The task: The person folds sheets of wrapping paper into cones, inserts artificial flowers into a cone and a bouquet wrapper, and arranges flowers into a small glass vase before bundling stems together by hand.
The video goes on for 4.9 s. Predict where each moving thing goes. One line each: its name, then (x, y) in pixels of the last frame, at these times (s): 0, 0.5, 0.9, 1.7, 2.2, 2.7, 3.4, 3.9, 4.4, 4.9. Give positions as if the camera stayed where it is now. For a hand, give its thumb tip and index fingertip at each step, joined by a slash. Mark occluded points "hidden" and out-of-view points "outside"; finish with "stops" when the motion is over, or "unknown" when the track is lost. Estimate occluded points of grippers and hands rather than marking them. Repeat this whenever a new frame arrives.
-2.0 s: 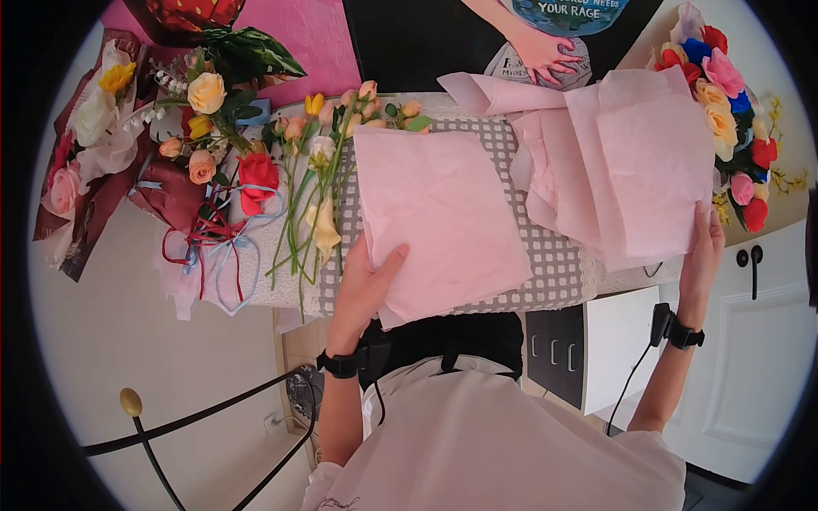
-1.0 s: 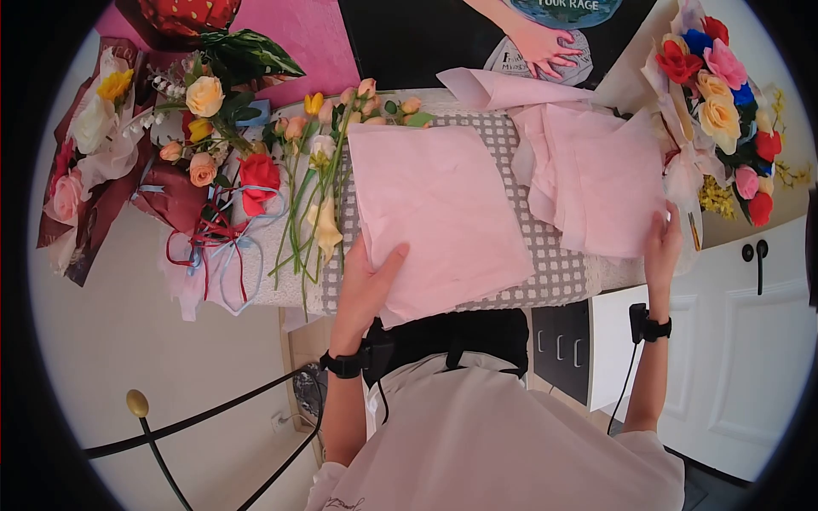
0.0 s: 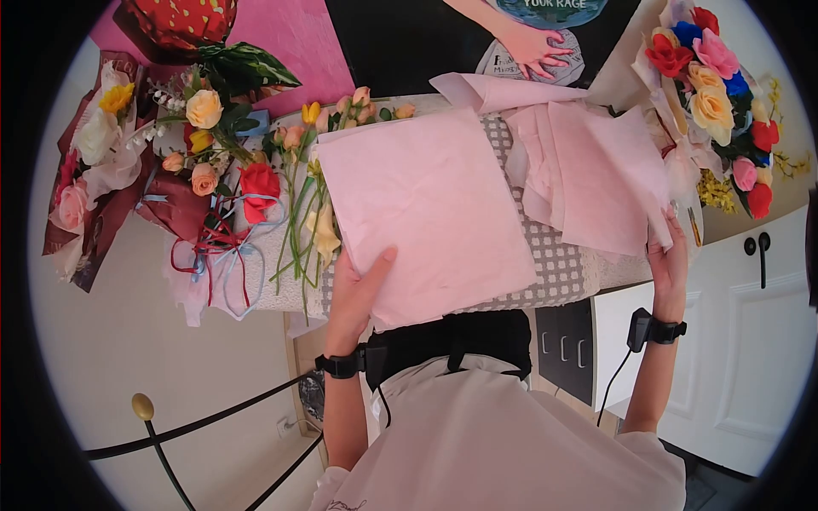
pink wrapping paper stack: (427, 212) (427, 212) (427, 210) (427, 213) (427, 215) (427, 214) (426, 216) (364, 231) (374, 234) (400, 250)
thin pale pink paper sheet: (611, 179) (607, 178) (598, 181) (603, 184) (604, 182) (615, 173) (683, 143) (557, 203) (473, 198) (490, 202)
left hand: (392, 250)/(384, 229) (390, 250)/(382, 228) (391, 249)/(382, 229) (392, 251)/(385, 230) (392, 251)/(385, 231) (392, 250)/(386, 231) (392, 251)/(386, 231) (318, 287)/(310, 266) (339, 281)/(325, 260) (369, 285)/(354, 262)
right hand: (667, 212)/(662, 201) (656, 197)/(653, 184) (637, 212)/(639, 209) (652, 200)/(655, 191) (660, 193)/(662, 194) (679, 182)/(680, 173) (746, 195)/(748, 183) (646, 211)/(651, 189) (508, 262)/(495, 236) (515, 278)/(519, 240)

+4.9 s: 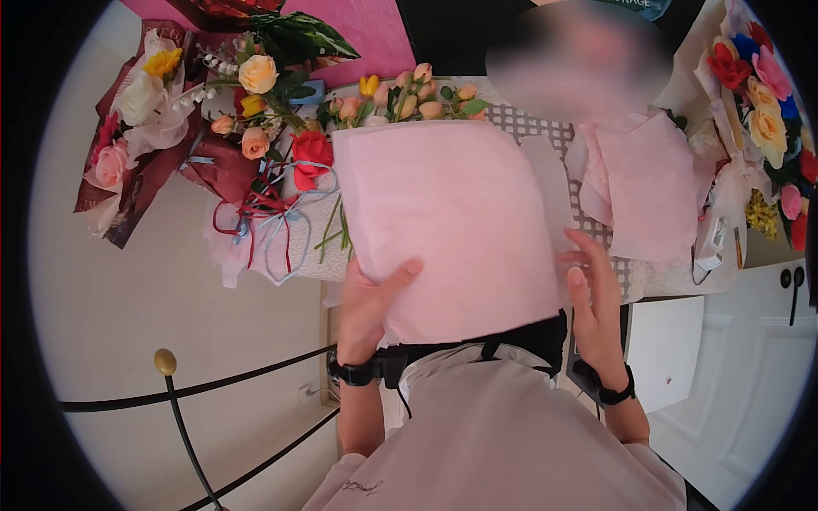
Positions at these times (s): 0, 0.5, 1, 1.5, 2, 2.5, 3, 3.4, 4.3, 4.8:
pink wrapping paper stack: (454, 230) (489, 230) (503, 225) (505, 225) (558, 221) (499, 244) (486, 240) (509, 207) (529, 206) (527, 209)
thin pale pink paper sheet: (550, 192) (377, 237) (339, 249) (329, 254) (350, 256) (401, 242) (399, 221) (408, 169) hidden hidden
long stems with peach buds and cream flower: (403, 100) (403, 100) (403, 100) (403, 100) (403, 100) (403, 100) (403, 100) (403, 100) (403, 100) (368, 152)
left hand: (419, 263)/(405, 237) (382, 256)/(399, 252) (295, 278)/(307, 269) (282, 285)/(293, 276) (298, 281)/(309, 275) (410, 252)/(416, 233) (431, 244)/(422, 218) (450, 230)/(438, 198) (385, 198)/(361, 172) (383, 166)/(367, 158)
right hand: (567, 273)/(575, 235) (572, 246)/(576, 259) (568, 244)/(584, 239) (551, 243)/(570, 210) (604, 242)/(600, 231) (548, 262)/(544, 236) (534, 265)/(541, 212) (575, 233)/(586, 196) (567, 229)/(577, 208) (578, 234)/(610, 195)

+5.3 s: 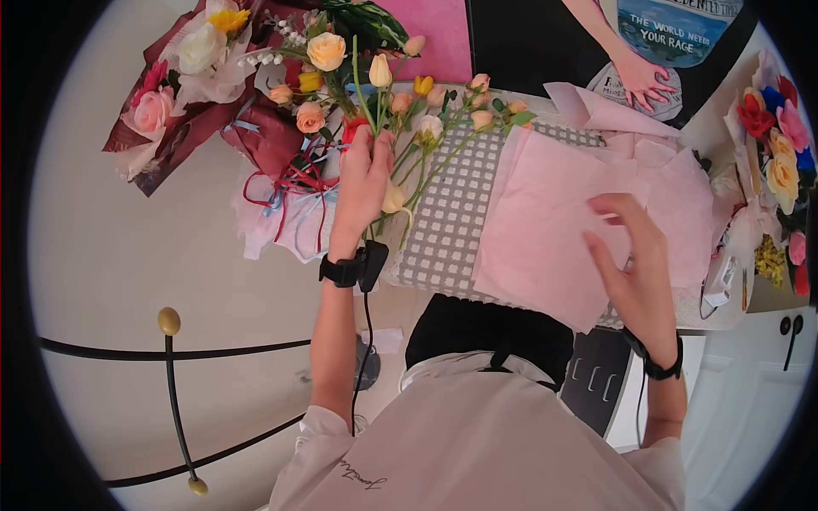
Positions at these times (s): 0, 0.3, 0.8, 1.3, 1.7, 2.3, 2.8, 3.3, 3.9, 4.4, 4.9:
long stems with peach buds and cream flower: (377, 141) (359, 149) (358, 156) (347, 162) (434, 166) (483, 172) stops
peach rose spray: (496, 120) (496, 120) (486, 117) (467, 90) (537, 84) (567, 161) (580, 160) (598, 160) (617, 160) (643, 185) (627, 175)
bunch of tulips and peach roses: (406, 110) (406, 110) (406, 110) (406, 110) (406, 110) (399, 116) (397, 109) (395, 97) (357, 46) (376, 53) (564, 147)
left hand: (385, 135)/(386, 144) (370, 143)/(381, 144) (370, 155)/(380, 153) (365, 163)/(375, 162) (442, 162)/(439, 156) (396, 158)/(384, 146) (383, 153)/(378, 141) (379, 135)/(373, 125) (353, 111)/(332, 89) (386, 144)/(354, 98) (567, 231)/(565, 196)
right hand: (598, 234)/(600, 199) (461, 187)/(447, 160) (429, 147)/(436, 152) (435, 126)/(435, 120) (548, 127)/(536, 116) (572, 243)/(562, 217) (581, 232)/(572, 208) (598, 240)/(589, 214) (616, 237)/(620, 220) (642, 241)/(626, 232) (589, 247)/(596, 229)

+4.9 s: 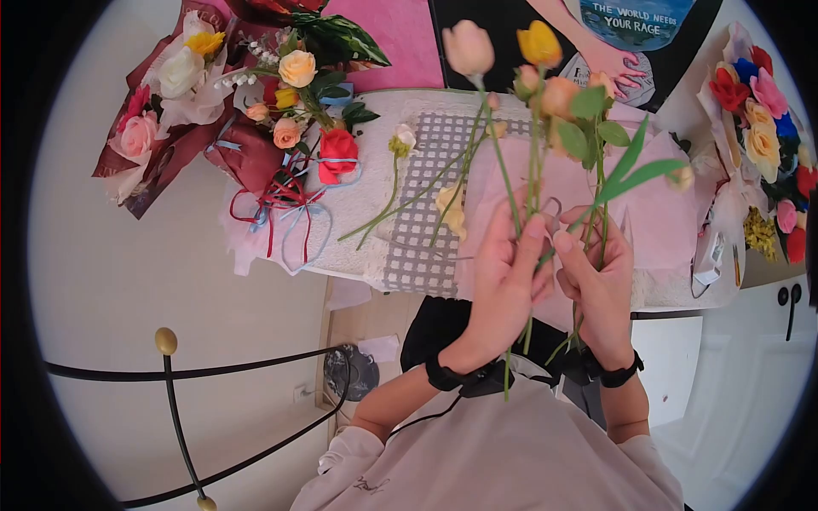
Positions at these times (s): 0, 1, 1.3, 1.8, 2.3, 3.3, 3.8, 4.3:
peach rose spray: (597, 160) (634, 140) (627, 148) (626, 145) (598, 153) (601, 155) (645, 188) (655, 253)
bunch of tulips and peach roses: (534, 141) (443, 99) (334, 47) (268, 17) (343, 35) (291, 21) (501, 175) (488, 292)
left hand: (537, 220)/(535, 186) (438, 168)/(440, 156) (337, 94)/(339, 87) (272, 45)/(271, 40) (308, 75)/(316, 67) (310, 65)/(325, 73) (514, 261)/(518, 279) (499, 341)/(493, 365)
right hand: (561, 234)/(568, 216) (628, 210)/(619, 220) (626, 221)/(620, 234) (621, 224)/(617, 237) (598, 240)/(596, 249) (599, 244)/(596, 253) (635, 266)/(621, 285) (629, 313)/(610, 323)

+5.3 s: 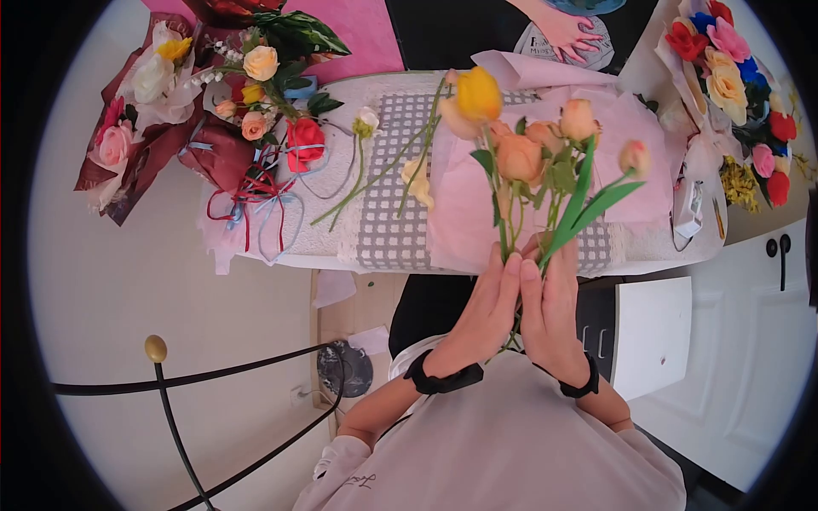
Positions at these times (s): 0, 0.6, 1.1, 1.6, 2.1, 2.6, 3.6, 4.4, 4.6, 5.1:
peach rose spray: (560, 172) (618, 114) (646, 105) (632, 132) (676, 107) (622, 123) (541, 131) (539, 131) (540, 132) (534, 146)
bunch of tulips and peach roses: (501, 166) (559, 95) (580, 90) (578, 128) (636, 107) (588, 126) (512, 133) (512, 133) (514, 134) (503, 149)
left hand: (513, 255)/(525, 236) (555, 219)/(562, 173) (585, 217)/(597, 187) (572, 224)/(572, 234) (575, 265)/(560, 280) (561, 246)/(563, 266) (520, 228)/(522, 254) (516, 248)/(520, 239) (475, 233)/(479, 205) (471, 272)/(484, 221)
right hand: (527, 266)/(527, 249) (554, 228)/(559, 179) (580, 192)/(579, 155) (568, 202)/(544, 186) (595, 159)/(579, 179) (571, 147)/(565, 148) (513, 197)/(525, 160) (511, 199)/(508, 197) (511, 198)/(508, 197) (502, 227)/(500, 228)

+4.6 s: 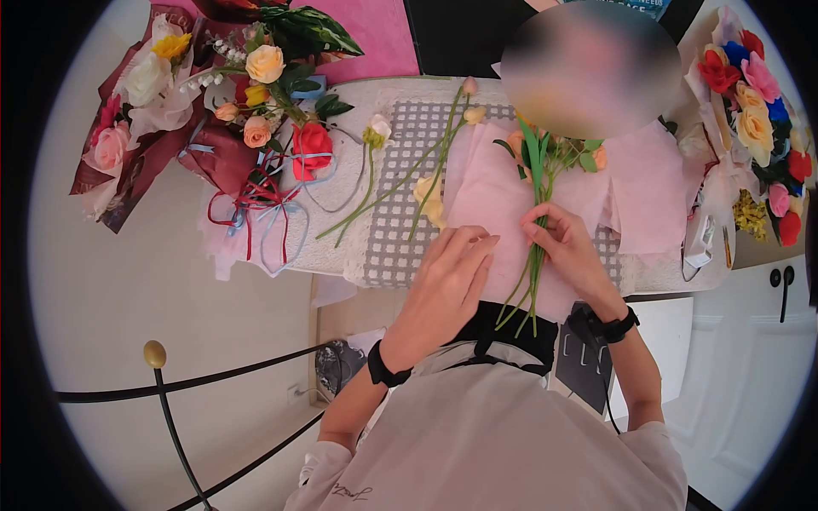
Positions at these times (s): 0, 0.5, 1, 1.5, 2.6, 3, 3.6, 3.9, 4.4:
peach rose spray: (564, 158) (556, 174) (555, 196) (550, 186) (541, 180) (538, 178) (541, 176) (551, 174) (541, 173)
bunch of tulips and peach roses: (536, 158) (524, 174) (515, 196) (513, 190) (502, 181) (504, 186) (507, 187) (511, 190) (498, 193)
left hand: (491, 266)/(497, 237) (481, 300)/(499, 250) (471, 288)/(496, 247) (490, 299)/(498, 252) (492, 164)/(484, 170) (498, 175)/(491, 181) (497, 184)/(487, 186) (499, 223)/(485, 222) (522, 310)/(515, 318)
right hand: (528, 226)/(525, 225) (517, 257)/(514, 257) (510, 287)/(509, 284) (515, 279)/(515, 271) (517, 271)/(520, 260) (523, 261)/(530, 249) (521, 258)/(533, 251) stops

